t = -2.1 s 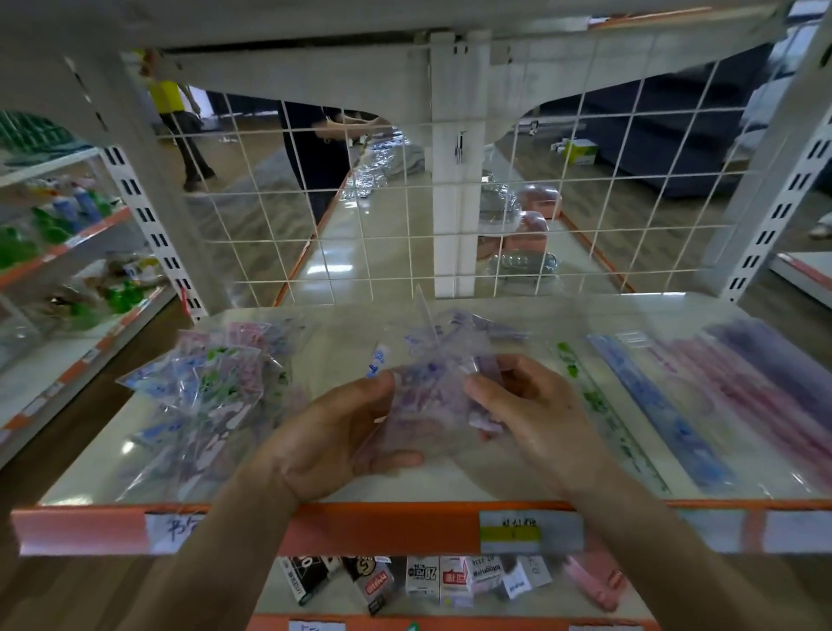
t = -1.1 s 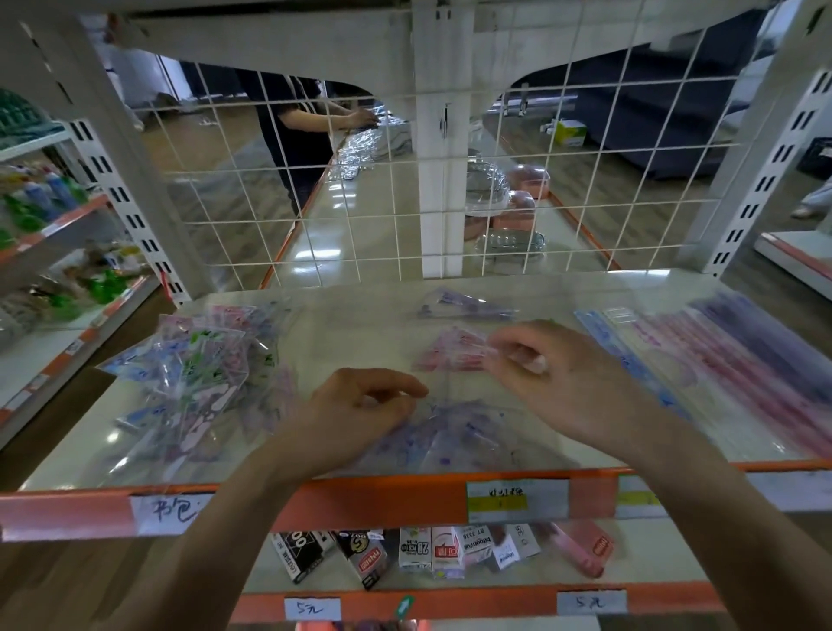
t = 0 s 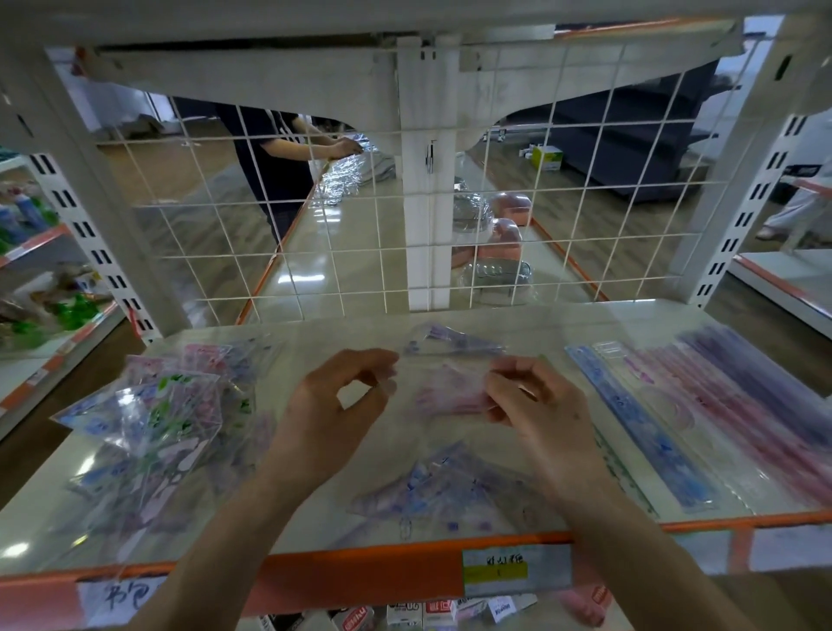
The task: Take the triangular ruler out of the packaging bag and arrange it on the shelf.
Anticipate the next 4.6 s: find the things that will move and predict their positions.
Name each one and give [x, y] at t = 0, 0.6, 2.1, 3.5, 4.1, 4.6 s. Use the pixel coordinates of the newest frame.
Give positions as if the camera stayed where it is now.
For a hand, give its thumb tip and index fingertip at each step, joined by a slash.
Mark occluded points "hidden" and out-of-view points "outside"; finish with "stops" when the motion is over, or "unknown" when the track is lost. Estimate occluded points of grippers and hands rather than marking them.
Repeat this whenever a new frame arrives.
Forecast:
clear lilac triangular ruler: hidden hidden hidden [389, 328] [358, 318] [373, 309]
left hand: [386, 381]/[401, 356] [379, 379]/[389, 351] [432, 510]/[414, 495] [398, 350]/[402, 354] [356, 338]/[368, 342] [363, 342]/[384, 330]
right hand: [482, 374]/[487, 365] [480, 385]/[474, 365] [470, 467]/[463, 451] [451, 367]/[440, 319] [471, 322]/[455, 306] [441, 323]/[426, 315]

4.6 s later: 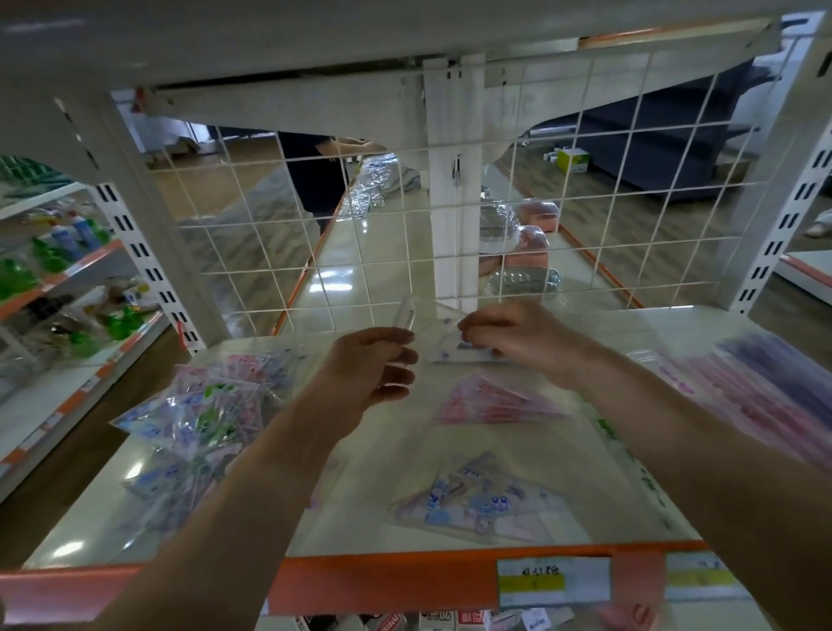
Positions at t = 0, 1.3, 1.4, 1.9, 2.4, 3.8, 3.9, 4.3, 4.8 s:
bunch of clear blue and purple triangular rulers: [481, 500] [481, 500] [481, 500] [481, 500] [488, 494] [502, 498] [498, 495] [457, 480] [397, 430]
clear purple triangular ruler: [465, 341] [480, 353] [480, 353] hidden hidden hidden hidden hidden hidden
clear lilac triangular ruler: [404, 320] [462, 320] [462, 330] [472, 349] [483, 353] stops
blue cartoon triangular ruler: hidden hidden hidden hidden hidden [493, 438] [499, 438] [530, 417] [503, 480]
left hand: [394, 352]/[414, 340] [428, 329]/[435, 324] [424, 336]/[431, 331] [424, 367]/[428, 356] [482, 499]/[476, 433] [511, 502]/[474, 496] [508, 500]/[476, 484] [451, 468]/[463, 458] [402, 391]/[421, 406]
right hand: [469, 333]/[455, 325] [501, 329]/[502, 320] [507, 331]/[511, 332] [513, 348]/[510, 329] [495, 520]/[479, 448] [521, 478]/[517, 447] [527, 481]/[520, 449] [563, 458]/[558, 450] [541, 472]/[528, 457]

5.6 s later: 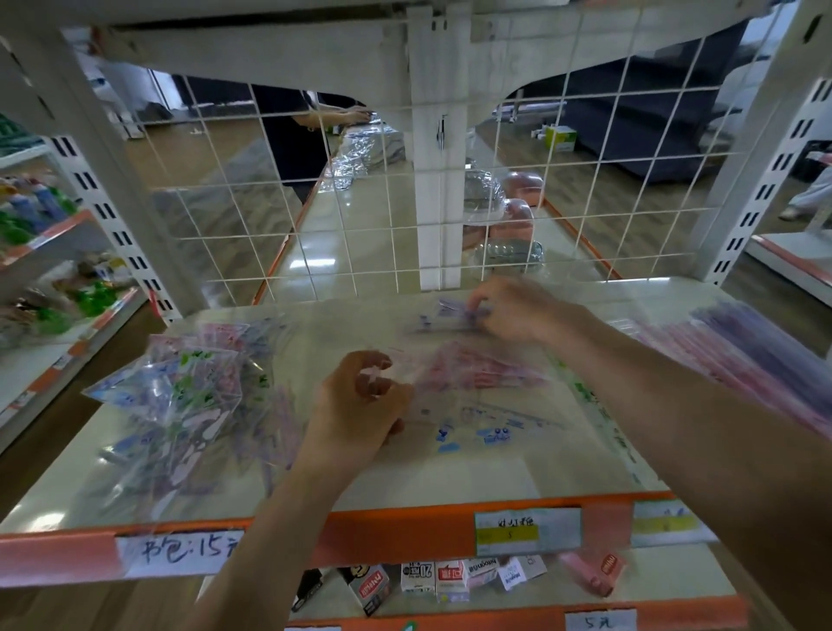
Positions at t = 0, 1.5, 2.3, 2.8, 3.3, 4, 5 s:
bunch of clear blue and purple triangular rulers: [397, 375] [380, 348] [381, 358] [333, 349] hidden hidden hidden
blue cartoon triangular ruler: [484, 427] [472, 423] [458, 392] stops
clear purple-edged set square: hidden hidden [423, 370] [370, 344] [333, 311] hidden [338, 317]
pink cartoon triangular ruler: hidden hidden hidden hidden [256, 317] [358, 300] [444, 330]
left hand: [406, 386]/[397, 364] [377, 361]/[365, 340] [361, 333]/[380, 345] [331, 342]/[344, 349] [254, 321]/[268, 304] [334, 308]/[352, 302] [397, 317]/[418, 316]
right hand: [477, 312]/[465, 305] [478, 434]/[472, 402] [410, 343]/[388, 334] [361, 382]/[357, 329] [351, 327]/[341, 287] [379, 279]/[375, 278] [473, 334]/[465, 303]

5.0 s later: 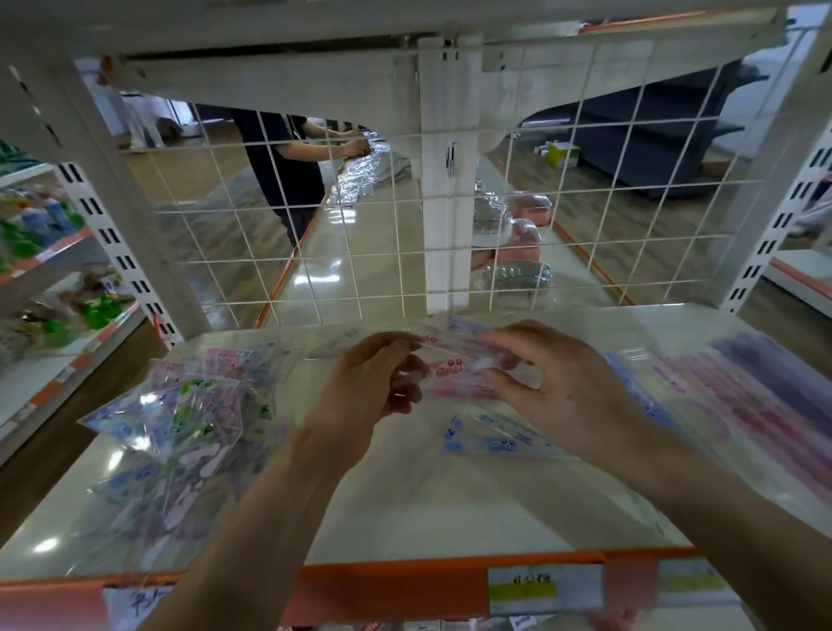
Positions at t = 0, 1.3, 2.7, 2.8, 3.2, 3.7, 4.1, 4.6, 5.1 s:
pink cartoon triangular ruler: [452, 364] [461, 384] stops
clear lilac set square: hidden [272, 475] [431, 406] [425, 394] [392, 418] [398, 409] [404, 389] [351, 353] [340, 342]
clear pink-edged set square: hidden hidden [317, 365] [315, 364] [361, 406] [335, 374] [329, 375] [303, 358] [270, 337]
left hand: [403, 348]/[425, 348] [236, 416]/[253, 400] [327, 376]/[352, 383] [316, 373]/[343, 379] [359, 374]/[375, 388] [361, 380]/[342, 392] [348, 375]/[357, 379] [302, 361]/[318, 357] [276, 355]/[294, 343]
right hand: [483, 368]/[474, 336] [276, 465]/[313, 416] [443, 378]/[432, 394] [450, 371]/[438, 374] [419, 417]/[420, 424] [418, 403]/[410, 379] [411, 385]/[415, 337] [352, 391]/[360, 346] [348, 359]/[353, 320]

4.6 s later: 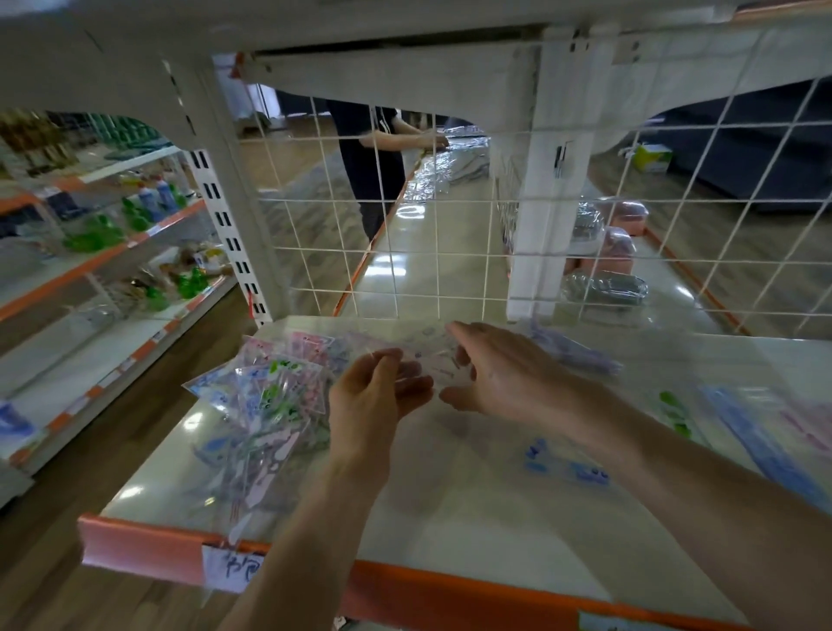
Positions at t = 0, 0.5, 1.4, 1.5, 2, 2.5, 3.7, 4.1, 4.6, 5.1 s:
clear lilac set square: [435, 354] [418, 340] [432, 342] stops
clear pink-edged set square: [390, 354] [360, 328] [465, 329] [469, 332] [451, 365] [427, 357] hidden [441, 391] stops
clear plastic packaging bag: [266, 449] [266, 449] [266, 449] [266, 449] [266, 449] [266, 449] hidden [271, 431] [269, 463] hidden
left hand: [388, 356]/[404, 354] [364, 347]/[382, 338] [410, 342]/[427, 347] [414, 334]/[444, 353] [421, 367]/[432, 348] [392, 349]/[402, 331] [297, 360]/[324, 344] [327, 417]/[284, 360] [336, 404]/[303, 374] [306, 377]/[310, 361]
right hand: [435, 393]/[445, 348] [426, 359]/[433, 319] [485, 318]/[482, 321] [491, 330]/[487, 330] [473, 371]/[462, 340] [437, 395]/[432, 324] [349, 444]/[367, 406] [330, 474]/[361, 417] [344, 483]/[368, 433] [345, 474]/[372, 435]

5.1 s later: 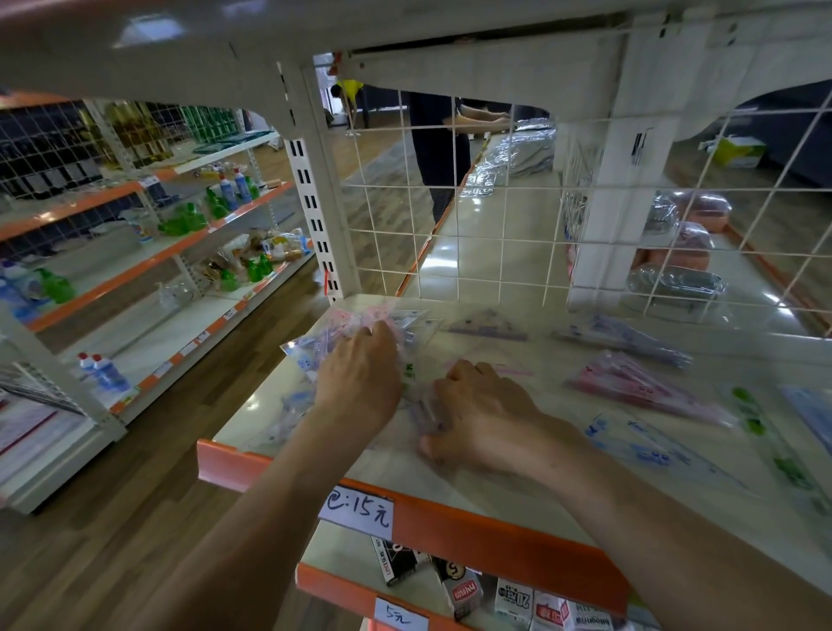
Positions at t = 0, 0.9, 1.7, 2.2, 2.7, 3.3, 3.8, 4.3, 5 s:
bunch of pink patterned triangular rulers: [370, 328] [379, 326] [344, 367] [333, 370] [455, 344] [451, 315] [430, 323] [473, 332] [433, 362]
pink set square with white spots: hidden hidden hidden [381, 373] [503, 339] [598, 306] [492, 345] [491, 352] [489, 365]
translucent pale triangular ruler: hidden hidden hidden hidden hidden hidden hidden [495, 319] [502, 276]
left hand: [380, 343]/[382, 330] [356, 325]/[371, 315] [300, 367]/[305, 355] [327, 374]/[333, 373] [462, 349]/[471, 343] [449, 319]/[458, 306] [424, 327]/[433, 318] [464, 334]/[478, 326] [422, 366]/[425, 338]
right hand: [412, 429]/[435, 400] [410, 439]/[439, 418] [426, 353]/[424, 320] [373, 358]/[376, 355] [519, 346]/[505, 327] [625, 316]/[618, 310] [514, 352]/[510, 352] [505, 315]/[510, 312] [542, 290]/[537, 300]

